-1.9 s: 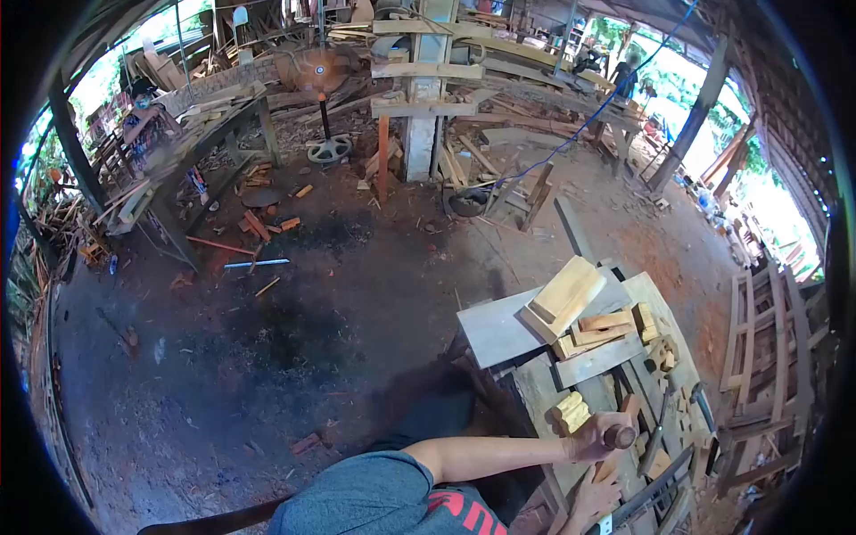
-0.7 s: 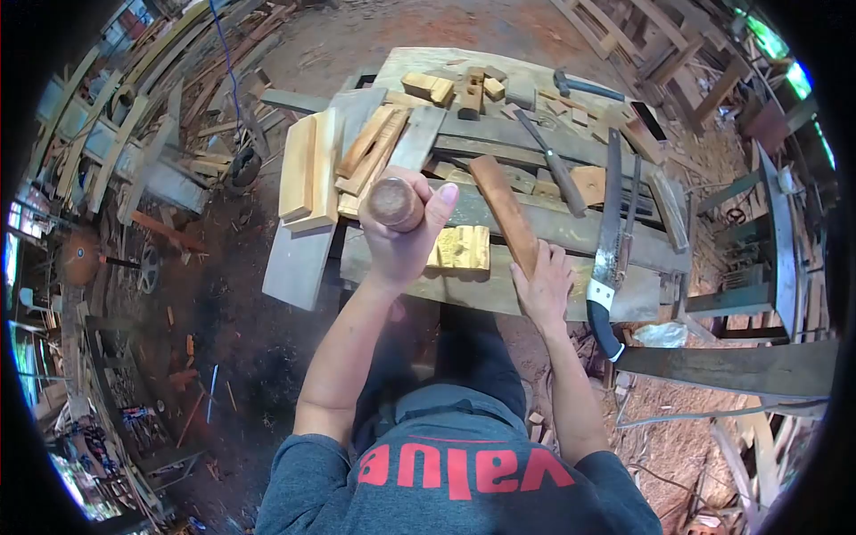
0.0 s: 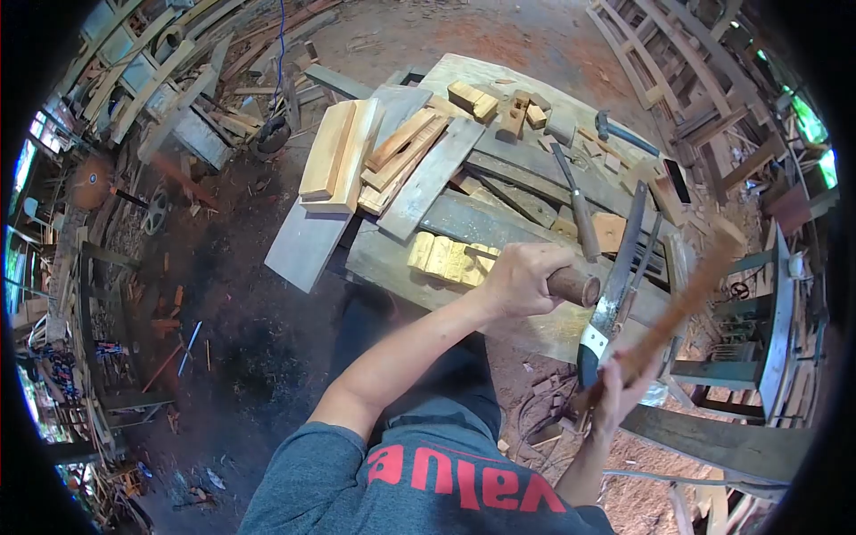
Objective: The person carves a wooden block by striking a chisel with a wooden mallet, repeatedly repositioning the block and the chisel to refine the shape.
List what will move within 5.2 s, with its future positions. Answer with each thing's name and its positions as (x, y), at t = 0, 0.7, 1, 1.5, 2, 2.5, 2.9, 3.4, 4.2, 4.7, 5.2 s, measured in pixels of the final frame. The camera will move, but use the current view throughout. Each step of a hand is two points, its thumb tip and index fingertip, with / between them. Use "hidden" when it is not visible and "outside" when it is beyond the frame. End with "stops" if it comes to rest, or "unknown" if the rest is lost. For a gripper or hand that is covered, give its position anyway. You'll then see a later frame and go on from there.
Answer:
wooden-handled chisel: (555, 281) (525, 332) (519, 337) (507, 334) (473, 325) (475, 321) (480, 322) (488, 324) (491, 329) (487, 330) (465, 325)
brown wooden bar mallet: (655, 332) (554, 286) (529, 242) stops
left hand: (562, 292)/(564, 271) (545, 352)/(533, 326) (535, 346)/(524, 326) (523, 344)/(514, 321) (501, 324)/(482, 316) (502, 317)/(483, 309) (504, 317)/(484, 313) (510, 324)/(495, 309) (509, 321)/(498, 315) (508, 321)/(492, 316) (492, 313)/(475, 308)
right hand: (610, 363)/(647, 340) (542, 337)/(573, 314) (528, 293)/(557, 273) (535, 294)/(557, 274) (526, 290)/(557, 274) stops

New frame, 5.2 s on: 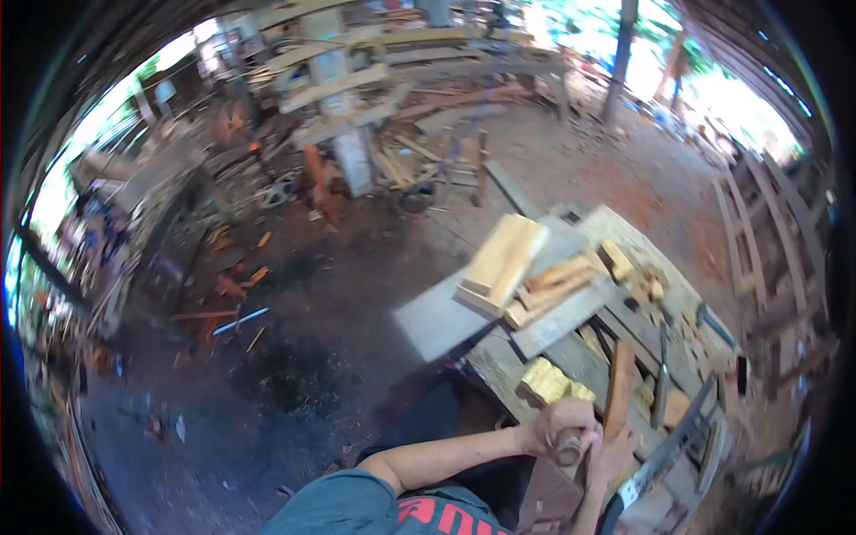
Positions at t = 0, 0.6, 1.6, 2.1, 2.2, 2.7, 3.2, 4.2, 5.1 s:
wooden-handled chisel: (567, 441) (551, 375) (639, 405) (634, 425) (635, 426) (630, 429) (591, 441) (467, 369) (541, 382)
brown wooden bar mallet: (618, 395) (593, 483) outside (640, 480) (671, 500) (641, 510) (601, 480) (559, 377) (602, 416)
carved yellow wooden block: (554, 387) (554, 387) (554, 387) (554, 387) (554, 387) (554, 387) (554, 387) (536, 377) (562, 398)
left hand: (590, 439)/(581, 431) (580, 375)/(570, 372) (647, 421)/(647, 407) (633, 434)/(642, 420) (632, 432)/(641, 419) (623, 438)/(634, 422) (602, 451)/(601, 437) (478, 383)/(477, 368) (540, 395)/(539, 378)
right hand: (599, 430)/(627, 425) (568, 504)/(588, 496) outside/(693, 518) (589, 510)/(627, 492) (617, 517)/(645, 497) (601, 522)/(641, 498) (578, 493)/(598, 487) (547, 421)/(580, 393) (565, 429)/(595, 429)

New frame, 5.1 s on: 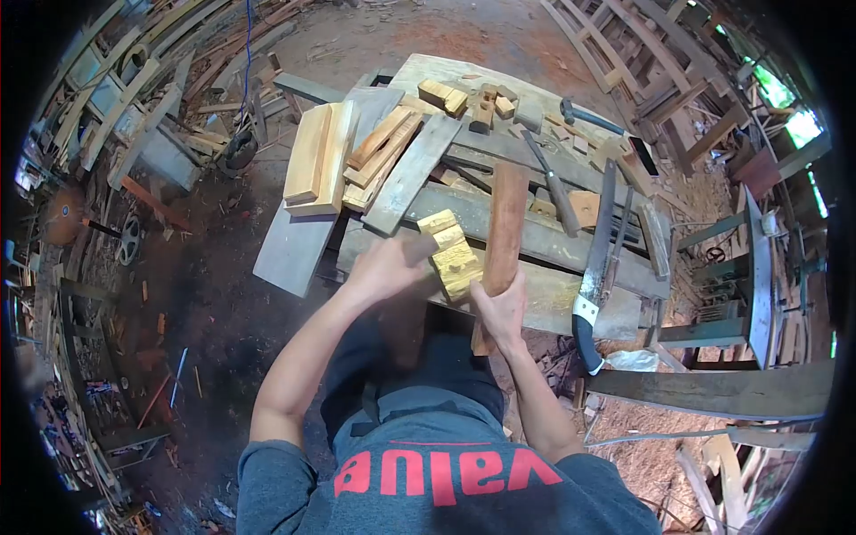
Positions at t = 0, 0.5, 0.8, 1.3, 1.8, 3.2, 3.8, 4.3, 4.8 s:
wooden-handled chisel: (416, 250) (443, 231) (548, 299) (552, 278) (554, 276) (524, 271) (340, 226) (350, 230) hidden
brown wooden bar mallet: (502, 251) (492, 262) (576, 287) (674, 359) (576, 324) (586, 311) (455, 199) (182, 138) (295, 212)
left hand: (422, 264)/(412, 247) (446, 249)/(444, 221) (541, 295)/(552, 277) (548, 286)/(558, 265) (549, 283)/(553, 265) (534, 272)/(535, 258) (360, 200)/(353, 213) (378, 212)/(365, 212) (392, 197)/(369, 191)
right hand: (473, 283)/(507, 267) (470, 305)/(496, 279) (532, 330)/(554, 306) (632, 365)/(661, 332) (545, 366)/(580, 334) (551, 346)/(584, 316) (505, 263)/(500, 182) (252, 224)/(219, 97) (369, 262)/(332, 183)

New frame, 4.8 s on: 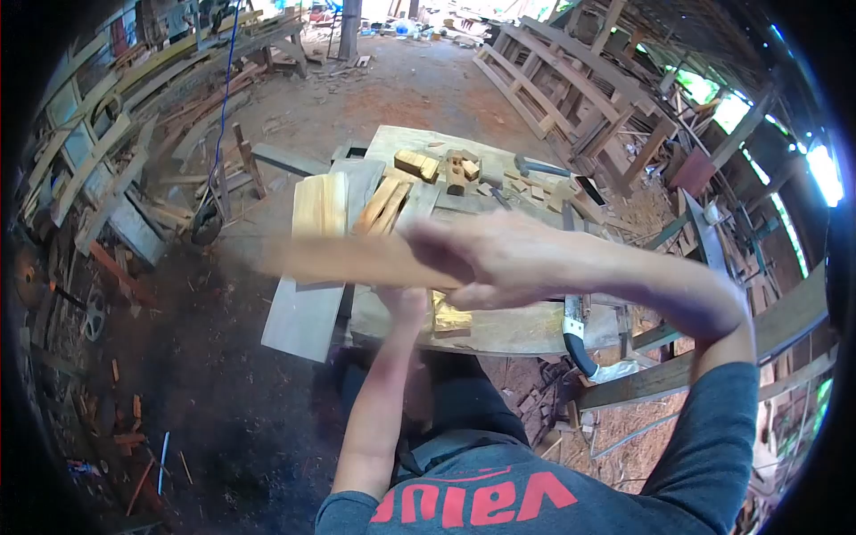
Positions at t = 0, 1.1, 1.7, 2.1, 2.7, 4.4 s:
wooden-handled chisel: hidden (462, 246) (565, 285) (567, 284) (564, 286) (402, 264)
brown wooden bar mallet: (381, 261) (601, 273) (626, 310) (663, 325) (667, 326) (407, 184)
left hand: (419, 254)/(400, 249) (495, 236)/(481, 240) (566, 290)/(568, 273) (563, 289)/(567, 274) (562, 288)/(564, 276) (442, 255)/(431, 245)
right hand: (456, 294)/(413, 235) (600, 328)/(617, 268) (612, 344)/(628, 307) (633, 357)/(645, 322) (647, 354)/(635, 342) (504, 289)/(495, 193)

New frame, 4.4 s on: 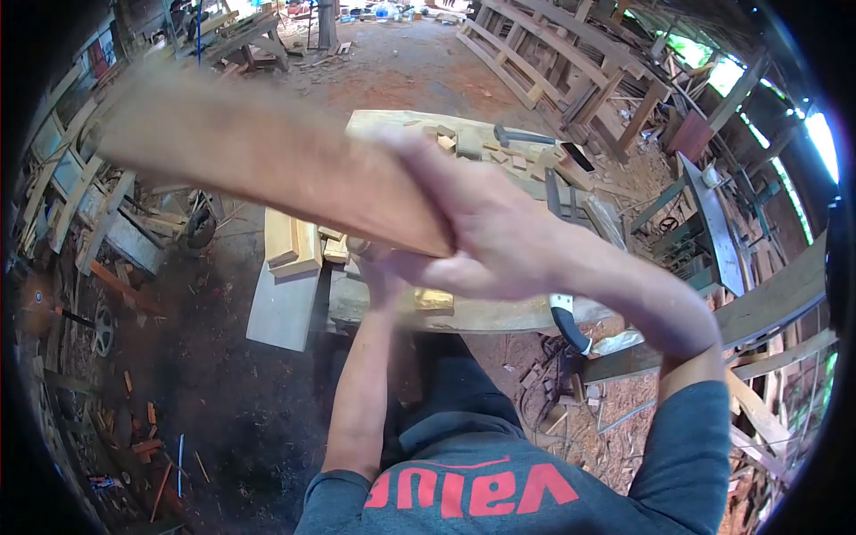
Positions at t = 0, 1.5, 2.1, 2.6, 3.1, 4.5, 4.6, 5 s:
wooden-handled chisel: (364, 247) (365, 261) (423, 231) hidden hidden hidden (374, 262) (360, 272)
brown wooden bar mallet: (301, 174) (507, 277) (542, 290) (500, 128) (473, 218) (410, 243) (419, 222) (518, 266)
left hand: (404, 234)/(392, 226) (366, 235)/(354, 245) (444, 212)/(428, 217) (434, 193)/(421, 194) (435, 229)/(411, 213) (381, 239)/(360, 231) (384, 239)/(363, 232) (356, 244)/(349, 256)
right hand: (419, 269)/(400, 167) (508, 313)/(516, 275) (540, 326)/(545, 305) (543, 243)/(551, 172) (493, 250)/(486, 192) (448, 262)/(432, 216) (464, 259)/(448, 206) (517, 296)/(529, 266)

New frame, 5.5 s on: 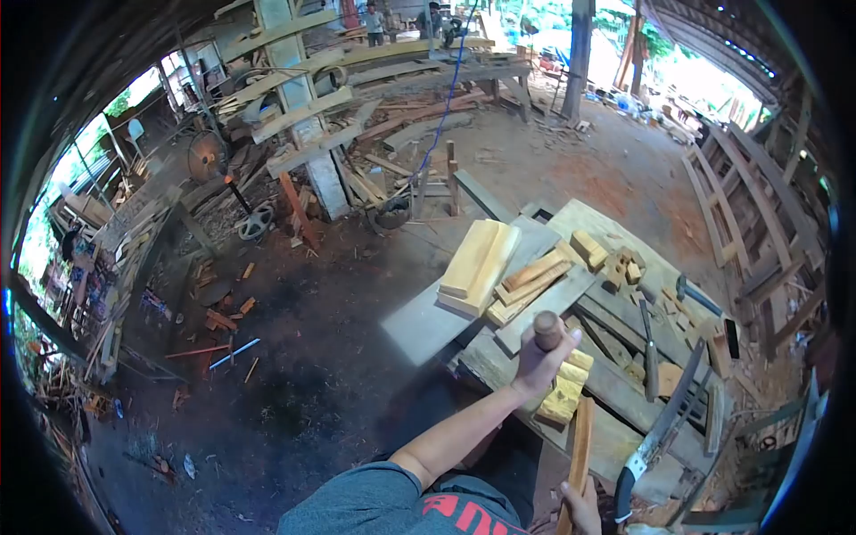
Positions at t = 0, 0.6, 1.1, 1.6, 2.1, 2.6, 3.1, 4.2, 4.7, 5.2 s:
wooden-handled chisel: (548, 334) (600, 371) (604, 387) (605, 392) (595, 391) (595, 381) (585, 411) hidden hidden (594, 373)
brown wooden bar mallet: (579, 461) (575, 447) (574, 452) (570, 471) (610, 452) (628, 429) (624, 395) hidden hidden (635, 374)
left hand: (576, 333)/(563, 343) (622, 371)/(612, 368) (625, 387)/(615, 384) (618, 399)/(614, 389) (617, 390)/(604, 390) (611, 388)/(607, 382) (600, 415)/(588, 407) unknown
right hand: (564, 489)/(568, 483) (554, 493)/(566, 484) (554, 494)/(565, 484) (550, 495)/(569, 483) (619, 474)/(590, 469) (597, 434)/(581, 429) (630, 408)/(637, 393) unknown

